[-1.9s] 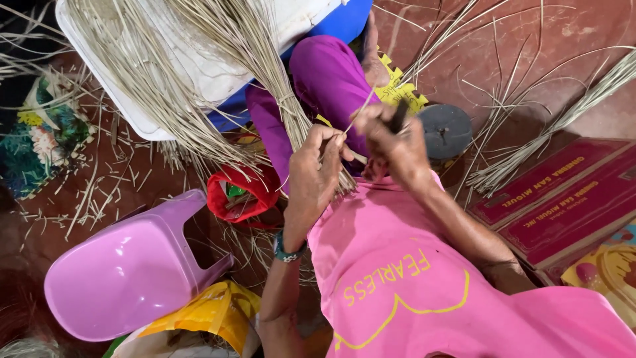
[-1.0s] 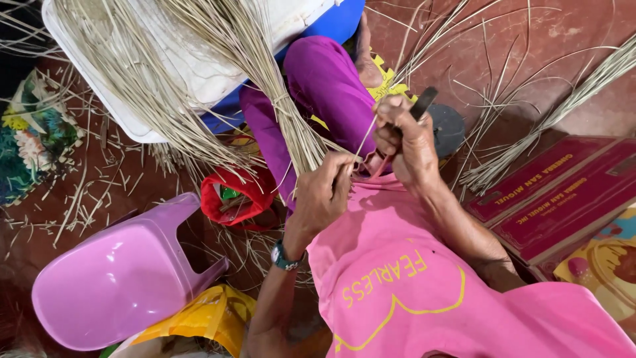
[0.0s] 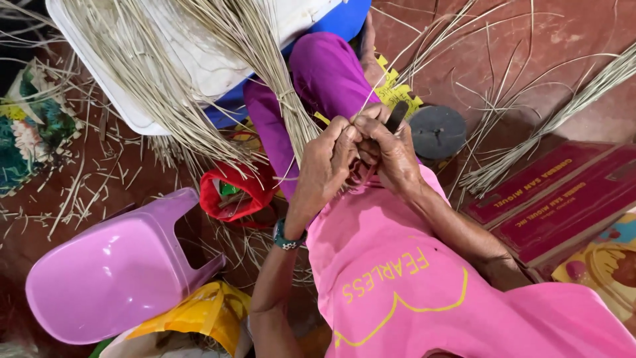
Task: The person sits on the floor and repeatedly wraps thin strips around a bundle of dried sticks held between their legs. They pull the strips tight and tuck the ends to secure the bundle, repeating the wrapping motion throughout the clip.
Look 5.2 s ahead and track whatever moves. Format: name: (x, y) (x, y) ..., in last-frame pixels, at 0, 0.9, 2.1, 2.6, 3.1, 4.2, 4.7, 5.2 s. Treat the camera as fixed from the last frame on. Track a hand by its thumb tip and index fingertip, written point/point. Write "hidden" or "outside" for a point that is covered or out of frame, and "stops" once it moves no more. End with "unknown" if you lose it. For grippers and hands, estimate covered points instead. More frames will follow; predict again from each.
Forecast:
thin dried straw strip: (366, 101) (367, 107) (347, 87) (347, 92) (348, 97) (362, 109) (338, 152) (296, 178)
small knife with pink handle: (390, 127) (398, 124) (376, 146) (380, 144) (379, 147) (379, 141) (398, 108) (386, 172)
left hand: (351, 129)/(362, 141) (357, 131)/(362, 131) (349, 108)/(348, 110) (350, 98)/(346, 102) (343, 110)/(342, 110) (340, 104)/(346, 96) (306, 214)/(324, 206) (282, 213)/(304, 196)
right hand: (357, 119)/(360, 122) (366, 117)/(368, 118) (354, 125)/(350, 125) (350, 133)/(347, 134) (348, 142)/(350, 143) (351, 136)/(354, 143) (381, 70)/(388, 88) (389, 111)/(372, 142)

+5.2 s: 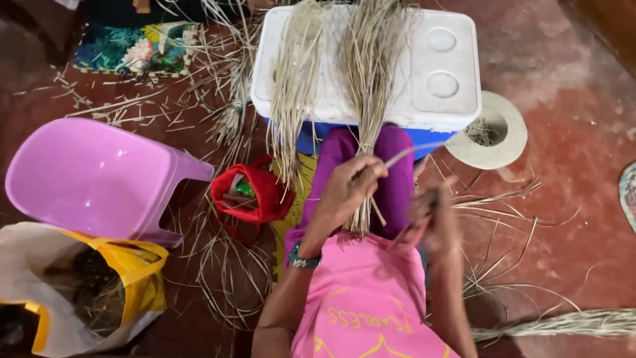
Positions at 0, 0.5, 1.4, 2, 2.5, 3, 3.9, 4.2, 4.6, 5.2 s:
thin dried straw strip: (397, 157) (389, 151) (379, 185) (369, 161) (367, 172) (403, 163) (423, 162) (421, 149) (401, 143) (457, 174)
small knife with pink handle: (420, 217) (370, 248) (425, 208) (409, 209) (383, 218) (425, 205) (462, 238) (507, 232) (486, 231) (435, 185)
left hand: (375, 170)/(385, 175) (361, 158)/(366, 163) (329, 188)/(329, 192) (323, 180)/(320, 183) (366, 156)/(371, 160) (402, 163)/(404, 163) (407, 102)/(407, 104) (333, 62)/(336, 63) (375, 139)/(376, 137) (425, 164)/(424, 161)
right hand: (450, 178)/(425, 192) (366, 222)/(362, 243) (430, 174)/(426, 196) (401, 176)/(400, 188) (382, 191)/(380, 189) (405, 196)/(403, 207) (443, 234)/(441, 243) (489, 222)/(487, 228) (494, 211)/(477, 222) (437, 177)/(426, 182)

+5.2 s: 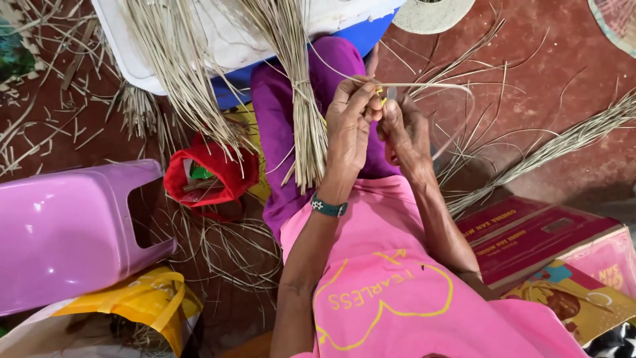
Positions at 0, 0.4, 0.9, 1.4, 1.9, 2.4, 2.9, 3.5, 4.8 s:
thin dried straw strip: (412, 86) (400, 82) (378, 68) (328, 55) (330, 68) (325, 69) (316, 83) (342, 64) (334, 101)
small knife with pink handle: (391, 111) (390, 100) (369, 83) (327, 58) (330, 93) (323, 93) (323, 100) (342, 80) (369, 118)
left hand: (371, 87)/(368, 81) (370, 85)/(365, 82) (349, 62)/(337, 60) (309, 61)/(314, 76) (306, 78)/(315, 89) (297, 79)/(306, 90) (291, 77)/(307, 84) (324, 86)/(331, 85) (313, 110)/(320, 112)
right hand: (390, 104)/(379, 110) (386, 86)/(376, 102) (366, 71)/(363, 93) (331, 57)/(330, 78) (323, 69)/(324, 86) (322, 71)/(323, 86) (323, 75)/(324, 88) (339, 80)/(340, 97) (351, 91)/(351, 111)

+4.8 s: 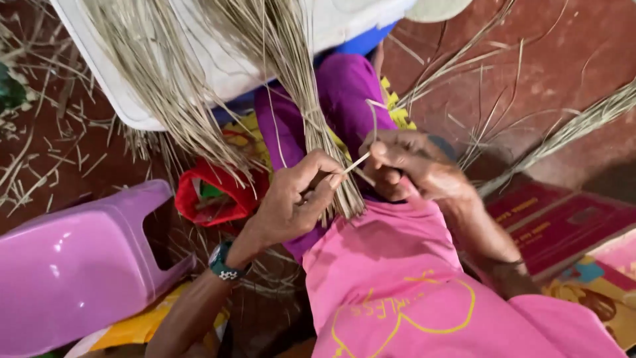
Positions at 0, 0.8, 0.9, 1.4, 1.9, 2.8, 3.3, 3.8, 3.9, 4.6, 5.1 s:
thin dried straw strip: (356, 164) (380, 159) (385, 151) (366, 134) (396, 130) (353, 128) (368, 136) (376, 132) (376, 129) (359, 134) (357, 151)
small knife with pink handle: (397, 177) (459, 149) (477, 140) (370, 170) (460, 135) (420, 167) (378, 190) (391, 184) (392, 180) (467, 140) (523, 150)
left hand: (335, 181)/(342, 184) (316, 206)/(324, 204) (309, 206)/(316, 206) (355, 153)/(358, 160) (331, 172)/(336, 175) (330, 156)/(331, 159) (347, 160)/(349, 157) (355, 150)/(362, 156) (354, 149)/(361, 154) (250, 180)/(259, 175) (228, 172)/(235, 173)
right hand: (375, 149)/(375, 168) (449, 113)/(449, 136) (465, 102)/(467, 124) (354, 147)/(356, 163) (444, 106)/(456, 119) (408, 127)/(413, 147) (349, 147)/(347, 164) (359, 139)/(362, 161) (363, 135)/(365, 157) (469, 81)/(457, 113) (546, 97)/(554, 122)

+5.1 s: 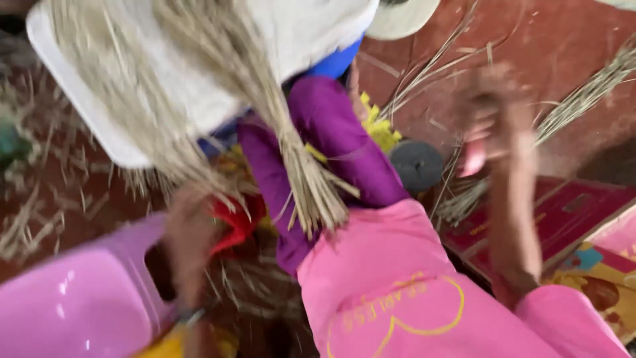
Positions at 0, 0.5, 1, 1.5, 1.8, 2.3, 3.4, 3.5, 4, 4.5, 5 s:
thin dried straw strip: (328, 160) (337, 129) (336, 153) (162, 171) outside (280, 181) (351, 128) (367, 126) (398, 106) (382, 109) (361, 145)
small knife with pink handle: (475, 139) (362, 188) (387, 178) (444, 122) (333, 267) (446, 125) (409, 125) (414, 126) (426, 138) (388, 150) (389, 150)
left hand: (206, 194)/(214, 195) (323, 155)/(332, 160) (314, 172)/(323, 180) (115, 292)/(92, 303) (102, 339)/outside (109, 298)/(88, 313) (362, 164)/(369, 153) (356, 133)/(366, 125) (392, 122)/(396, 134) (365, 132)/(368, 144) (355, 165)/(361, 174)
right hand: (484, 88)/(497, 110) (332, 147)/(335, 165) (353, 123)/(363, 154) (451, 62)/(447, 93) (288, 250)/(262, 263) (472, 82)/(452, 66) (388, 91)/(385, 114) (392, 98)/(389, 122) (408, 109)/(402, 109) (370, 124)/(364, 128) (366, 132)/(362, 130)

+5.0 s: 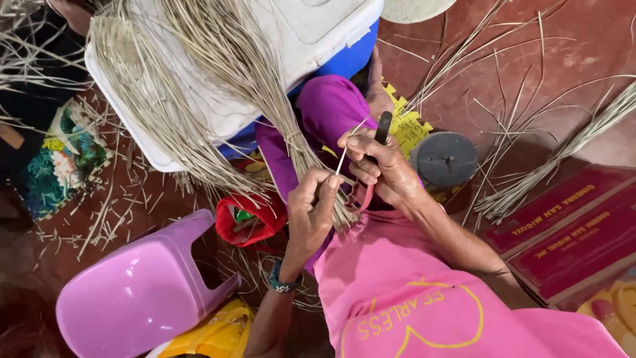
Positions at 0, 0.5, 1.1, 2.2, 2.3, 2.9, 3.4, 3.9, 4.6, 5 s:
thin dried straw strip: (343, 156) (340, 164) (337, 156) (297, 183) (294, 185) (299, 166) (307, 199) (323, 184) (312, 153) (323, 174)
small knife with pink handle: (374, 159) (375, 154) (377, 129) (332, 228) (321, 229) (321, 226) (347, 221) (398, 168) (334, 214) (359, 201)
left hand: (334, 178)/(342, 185) (315, 217)/(325, 222) (284, 257)/(296, 266) (269, 211)/(282, 212) (269, 214)/(281, 216) (277, 206)/(288, 211) (287, 221)/(299, 224) (267, 240)/(277, 242) (293, 190)/(299, 198) (305, 193)/(315, 201)
right hand: (349, 142)/(346, 140) (354, 134)/(348, 132) (367, 93)/(359, 89) (303, 197)/(305, 208) (291, 192)/(300, 207) (291, 188)/(302, 207) (319, 181)/(332, 205) (378, 124)/(390, 152) (299, 182)/(307, 200) (325, 162)/(338, 183)

